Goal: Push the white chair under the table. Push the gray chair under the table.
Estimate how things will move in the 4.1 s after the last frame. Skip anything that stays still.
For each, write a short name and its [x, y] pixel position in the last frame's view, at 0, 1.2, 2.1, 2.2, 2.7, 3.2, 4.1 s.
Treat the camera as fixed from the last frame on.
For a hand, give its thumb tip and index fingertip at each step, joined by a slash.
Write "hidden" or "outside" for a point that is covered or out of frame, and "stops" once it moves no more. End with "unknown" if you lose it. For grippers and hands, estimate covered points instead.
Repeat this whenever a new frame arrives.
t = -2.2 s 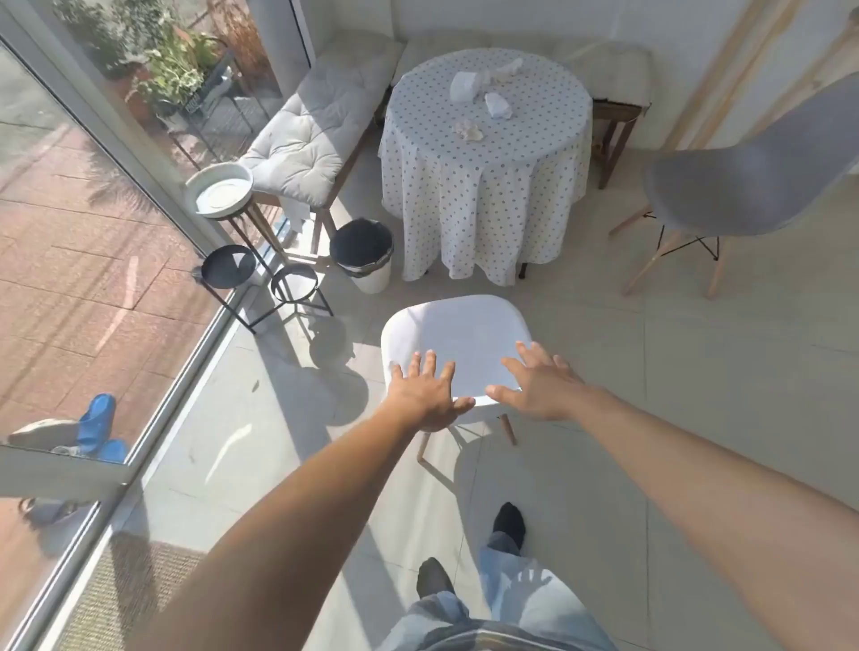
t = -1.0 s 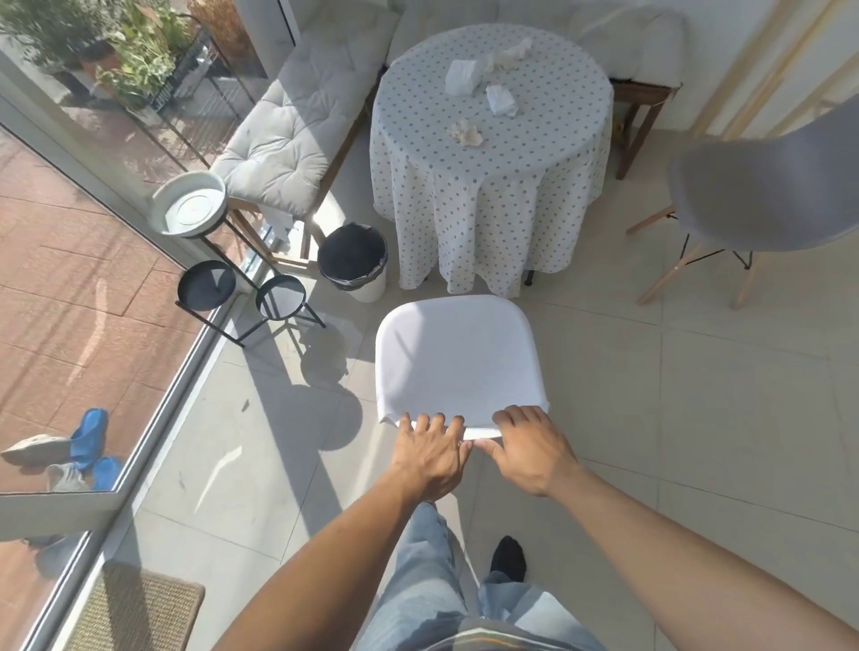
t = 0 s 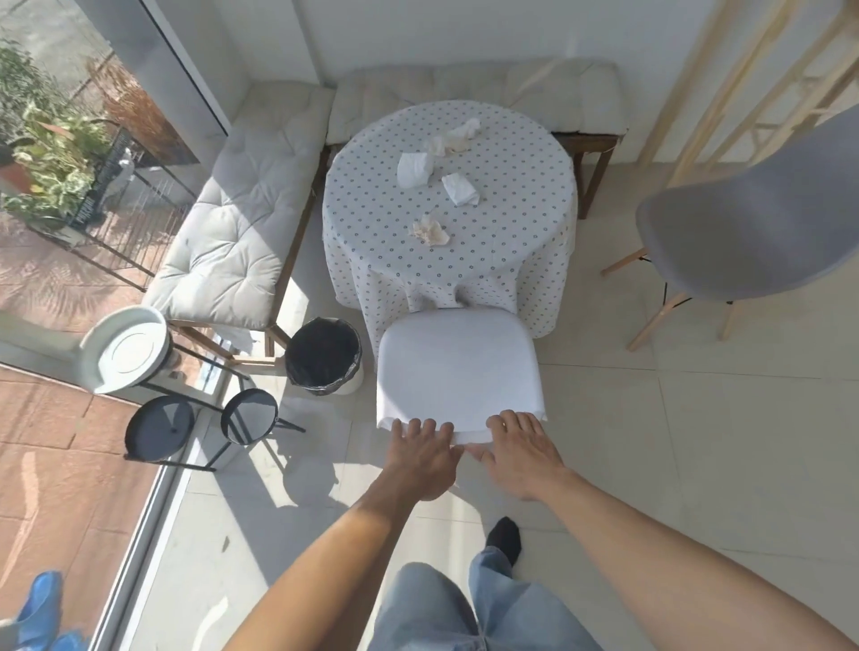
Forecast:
white chair: [459, 376] [447, 321] [446, 343] stops
left hand: [456, 445]/[441, 435] [436, 336]/[426, 328] [615, 259]/[598, 233] [663, 246]/[642, 219] [815, 175]/[783, 152] [844, 90]/[806, 79] outside/[823, 105]
right hand: [471, 444]/[495, 430] [447, 335]/[471, 330] [674, 262]/[693, 254] [722, 249]/[743, 239] outside outside outside

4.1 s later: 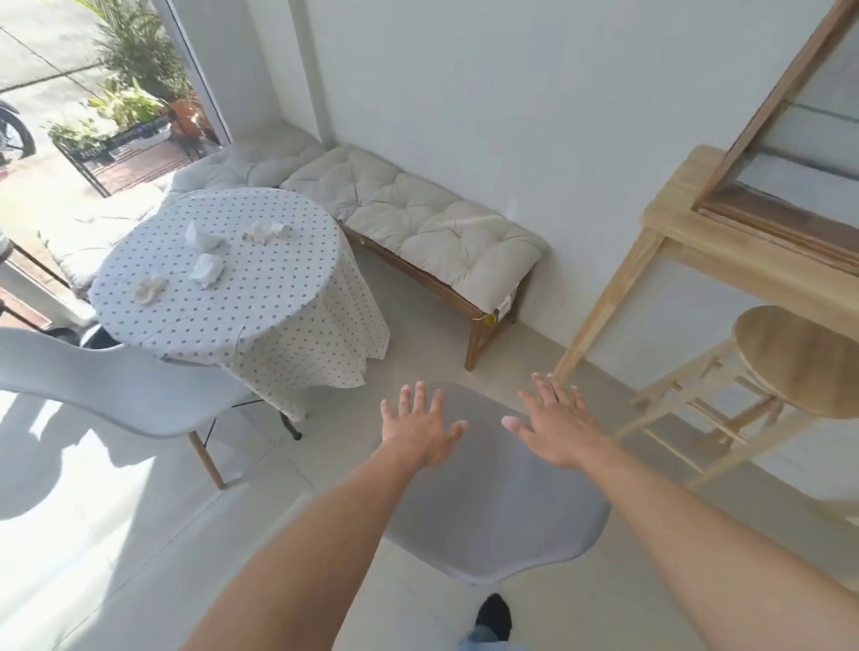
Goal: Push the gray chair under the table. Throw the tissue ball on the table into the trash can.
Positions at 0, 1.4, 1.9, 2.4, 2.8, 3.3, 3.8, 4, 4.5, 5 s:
gray chair: [490, 497] [490, 497] [468, 461] [410, 415] [379, 381] [358, 356] [360, 365] stops
left hand: [460, 419]/[435, 387] [630, 523]/[576, 511] [594, 497]/[564, 509] [495, 438]/[469, 448] [441, 389]/[418, 402] [404, 344]/[386, 361] [374, 331]/[354, 333] [332, 319]/[311, 316] [208, 300]/[184, 294] [167, 271]/[149, 267]
right hand: [508, 414]/[523, 389] [634, 507]/[600, 475] [595, 482]/[577, 464] [498, 429]/[496, 415] [445, 378]/[451, 372] [409, 335]/[414, 329] [393, 316]/[393, 307] [360, 303]/[366, 294] [256, 277]/[267, 264] [210, 245]/[225, 234]

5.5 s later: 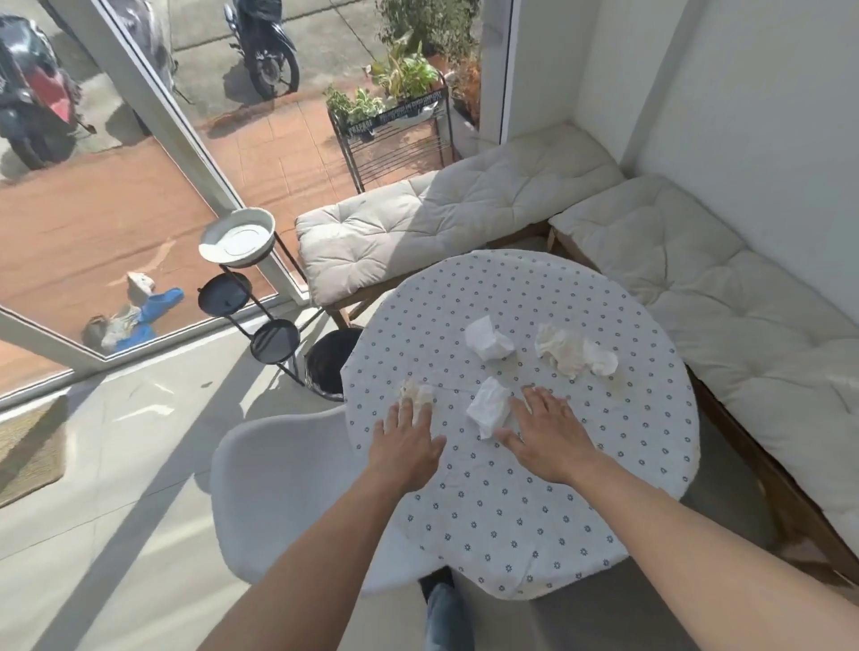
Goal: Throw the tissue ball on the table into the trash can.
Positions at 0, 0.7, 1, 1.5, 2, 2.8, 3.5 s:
white tissue ball: [489, 405] [485, 405] [527, 381] [553, 350] hidden hidden hidden
white tissue ball: [489, 340] [489, 340] [489, 340] [502, 369] [462, 368] [327, 336] [311, 349]
long crumpled off-white tissue: [574, 352] [574, 352] [574, 352] [580, 348] [542, 345] [383, 324] [330, 348]
left hand: [439, 432]/[424, 398] [410, 380]/[424, 380] [466, 323]/[478, 316] [493, 368]/[497, 351] [441, 368]/[451, 361] [307, 338]/[320, 327] [295, 345]/[304, 343]
right hand: [500, 424]/[514, 392] [498, 415]/[487, 398] [543, 392]/[530, 381] [549, 363]/[557, 348] [549, 355]/[547, 350] [390, 336]/[387, 326] [343, 354]/[335, 351]

